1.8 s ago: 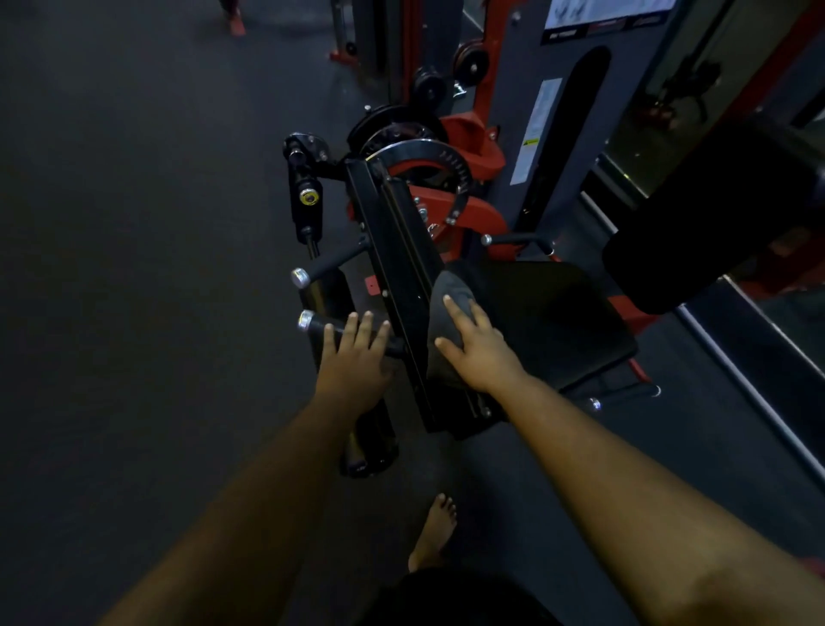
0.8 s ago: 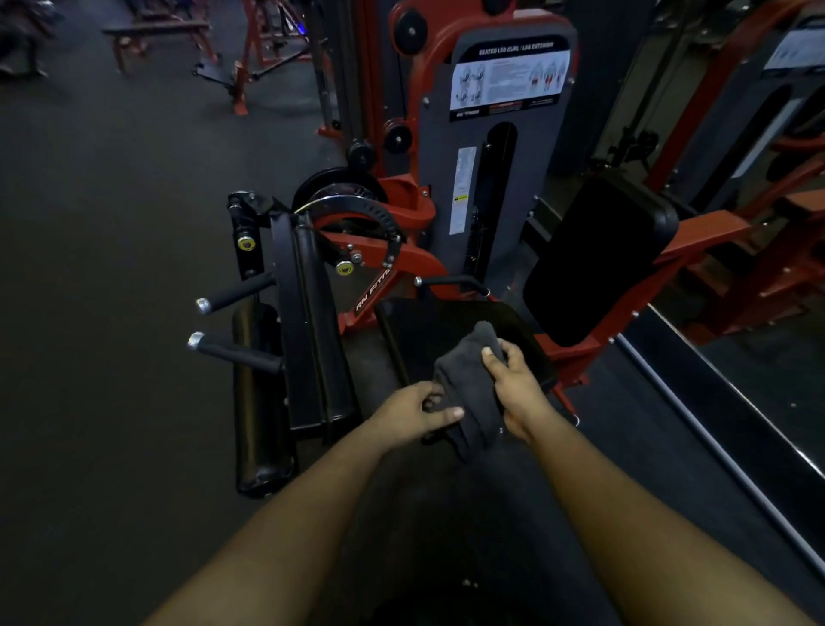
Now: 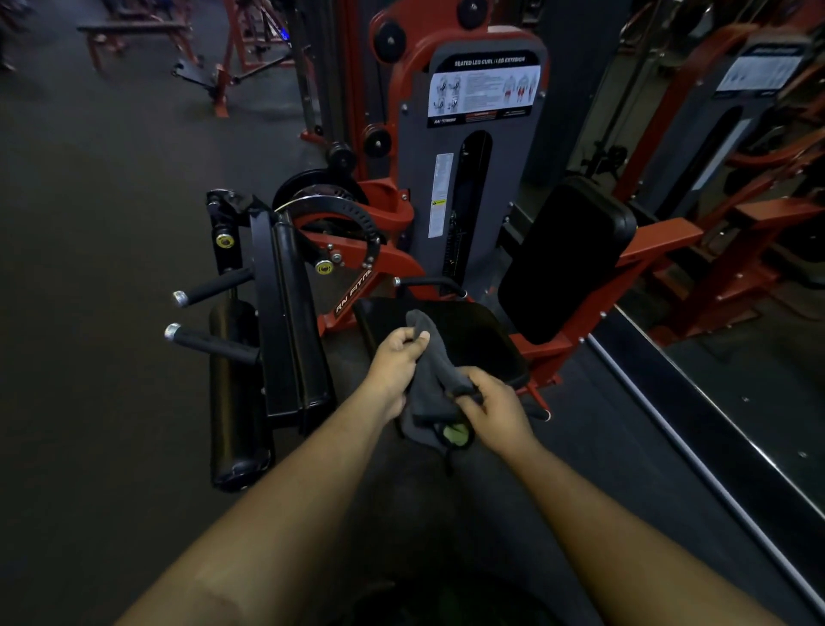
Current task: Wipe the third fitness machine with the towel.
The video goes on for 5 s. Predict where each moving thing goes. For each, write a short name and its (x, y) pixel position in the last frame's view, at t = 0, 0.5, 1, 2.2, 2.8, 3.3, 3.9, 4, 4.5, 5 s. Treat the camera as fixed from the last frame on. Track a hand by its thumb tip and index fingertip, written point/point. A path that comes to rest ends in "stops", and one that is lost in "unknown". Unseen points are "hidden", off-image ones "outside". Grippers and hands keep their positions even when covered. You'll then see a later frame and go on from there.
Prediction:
grey and green towel: (432, 385) (457, 413) (443, 400) (431, 405) (428, 401) (454, 361) (448, 392) (460, 382) (445, 355) (452, 317)
left hand: (426, 336)/(431, 338) (454, 421)/(432, 404) (368, 353)/(380, 346) (440, 364)/(440, 344) (403, 341)/(404, 322) (399, 332)/(406, 327) (422, 343)/(432, 349) (430, 361)/(434, 354) (397, 309)/(374, 302) (400, 305)/(390, 286)
right hand: (449, 395)/(449, 375) (434, 348)/(434, 358) (481, 365)/(493, 358) (451, 357)/(452, 357) (475, 377)/(475, 361) (489, 334)/(500, 327) (478, 324)/(470, 322) (481, 332)/(475, 326) (488, 308)/(500, 293) (494, 300)/(490, 286)

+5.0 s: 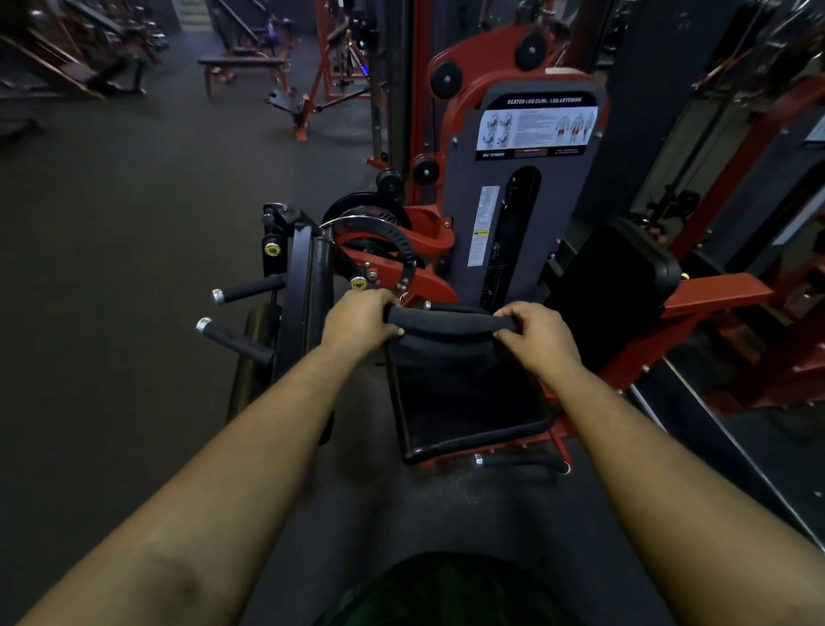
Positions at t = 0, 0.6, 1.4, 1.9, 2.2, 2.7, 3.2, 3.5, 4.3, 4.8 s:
grey and green towel: (451, 346) (432, 381) (503, 344) (492, 367) (510, 349) (519, 393) (533, 385) (501, 393) (508, 347) (501, 387)
left hand: (401, 327)/(394, 308) (393, 335)/(384, 337) (455, 360)/(442, 350) (450, 354)/(441, 337) stops
right hand: (498, 334)/(495, 320) (454, 361)/(458, 346) (508, 359)/(505, 348) (462, 365)/(484, 356) (488, 348)/(505, 341) (497, 387)/(516, 384) (515, 376)/(539, 380) (484, 386)/(505, 382) (490, 350)/(503, 339) (481, 392)/(492, 381)

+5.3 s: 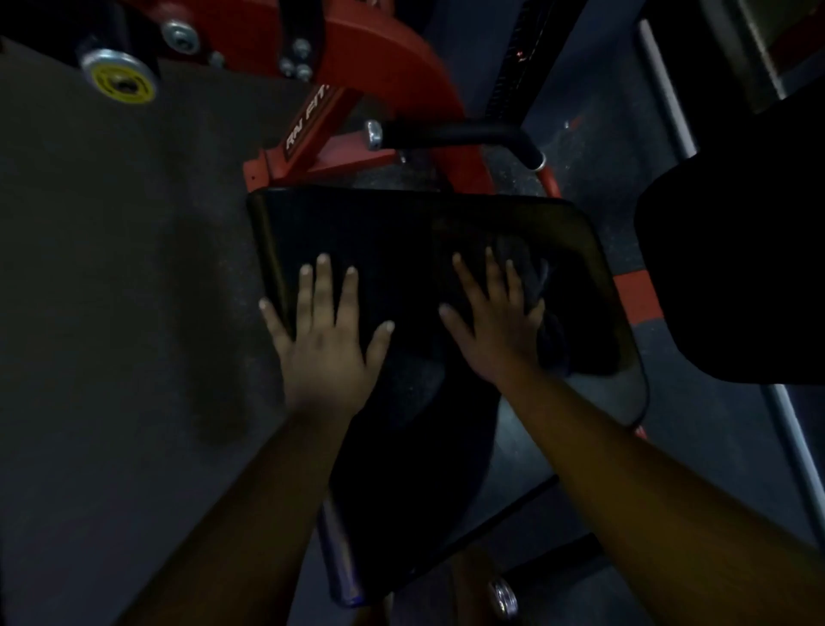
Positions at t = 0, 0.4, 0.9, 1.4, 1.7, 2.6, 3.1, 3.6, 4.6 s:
grey and green towel: (505, 299) (495, 238) (484, 272) (454, 279) (327, 217) (375, 371) (429, 418) (366, 434) (495, 458)
left hand: (383, 327)/(340, 278) (381, 363)/(322, 316) (382, 364)/(323, 315) (380, 363)/(317, 314) (379, 359)/(315, 312) (400, 494)/(322, 483) (407, 532)/(323, 520) (408, 574)/(324, 546) (405, 589)/(343, 538)
right hand: (446, 321)/(464, 271) (427, 242)/(456, 205) (436, 298)/(441, 249) (397, 307)/(398, 249) (296, 243)/(277, 192) (381, 416)/(325, 370) (425, 475)/(372, 426) (363, 510)/(321, 457) (504, 517)/(471, 451)

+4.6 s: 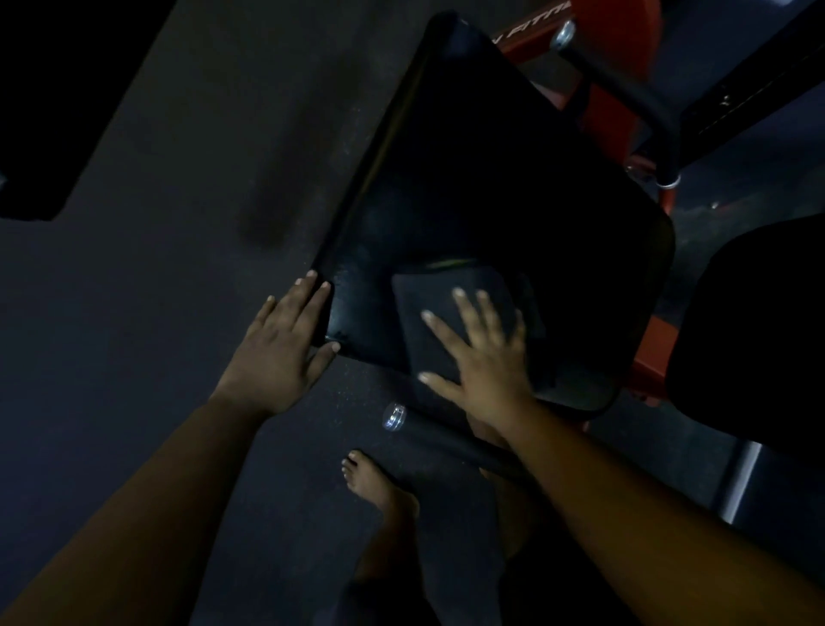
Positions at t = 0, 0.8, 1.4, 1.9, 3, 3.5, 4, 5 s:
grey and green towel: (464, 329) (576, 380) outside hidden outside outside outside outside
left hand: (340, 344)/(325, 281) (526, 389)/(499, 297) outside outside outside (795, 422)/(782, 329) (652, 411)/(674, 340) (541, 389)/(559, 330)
right hand: (437, 375)/(451, 311) (600, 405)/(584, 368) unknown

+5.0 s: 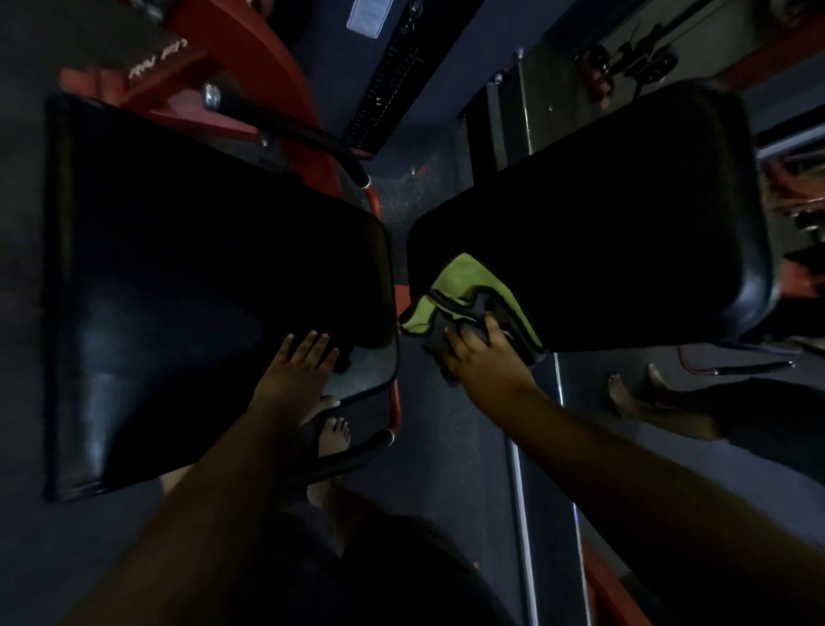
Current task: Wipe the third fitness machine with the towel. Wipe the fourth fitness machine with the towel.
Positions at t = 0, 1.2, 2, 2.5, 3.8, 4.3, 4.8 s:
grey and green towel: (470, 310) outside hidden hidden hidden hidden hidden
left hand: (339, 396)/(332, 343) outside unknown
right hand: (463, 372)/(440, 337) outside unknown

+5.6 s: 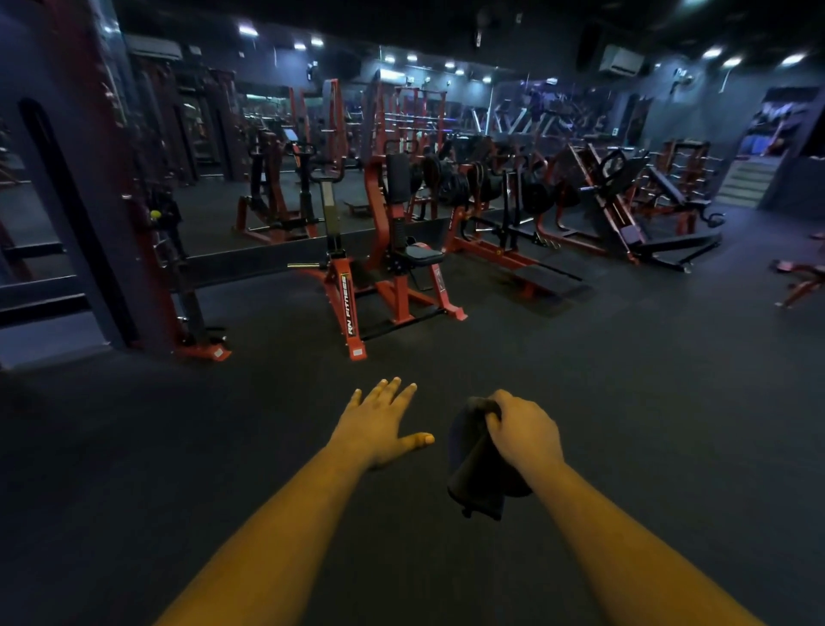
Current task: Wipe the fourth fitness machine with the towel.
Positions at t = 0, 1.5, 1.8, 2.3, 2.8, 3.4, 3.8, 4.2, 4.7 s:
grey and green towel: (481, 459) (457, 244) (462, 240) (444, 227) (446, 229) (442, 222) (447, 221) (443, 213) (447, 220)
left hand: (429, 429)/(411, 374) (451, 251)/(442, 250) (449, 235)/(448, 234) (447, 209)/(446, 214) (446, 233)/(440, 228) (432, 213)/(431, 215) (435, 211)/(434, 211) (444, 207)/(442, 210) (442, 208)/(442, 207)
right hand: (491, 402)/(490, 400) (463, 224)/(463, 227) (469, 228)/(471, 229) (448, 228)/(449, 227) (446, 222)/(443, 222) (451, 213)/(453, 215) (452, 208)/(448, 208) stops

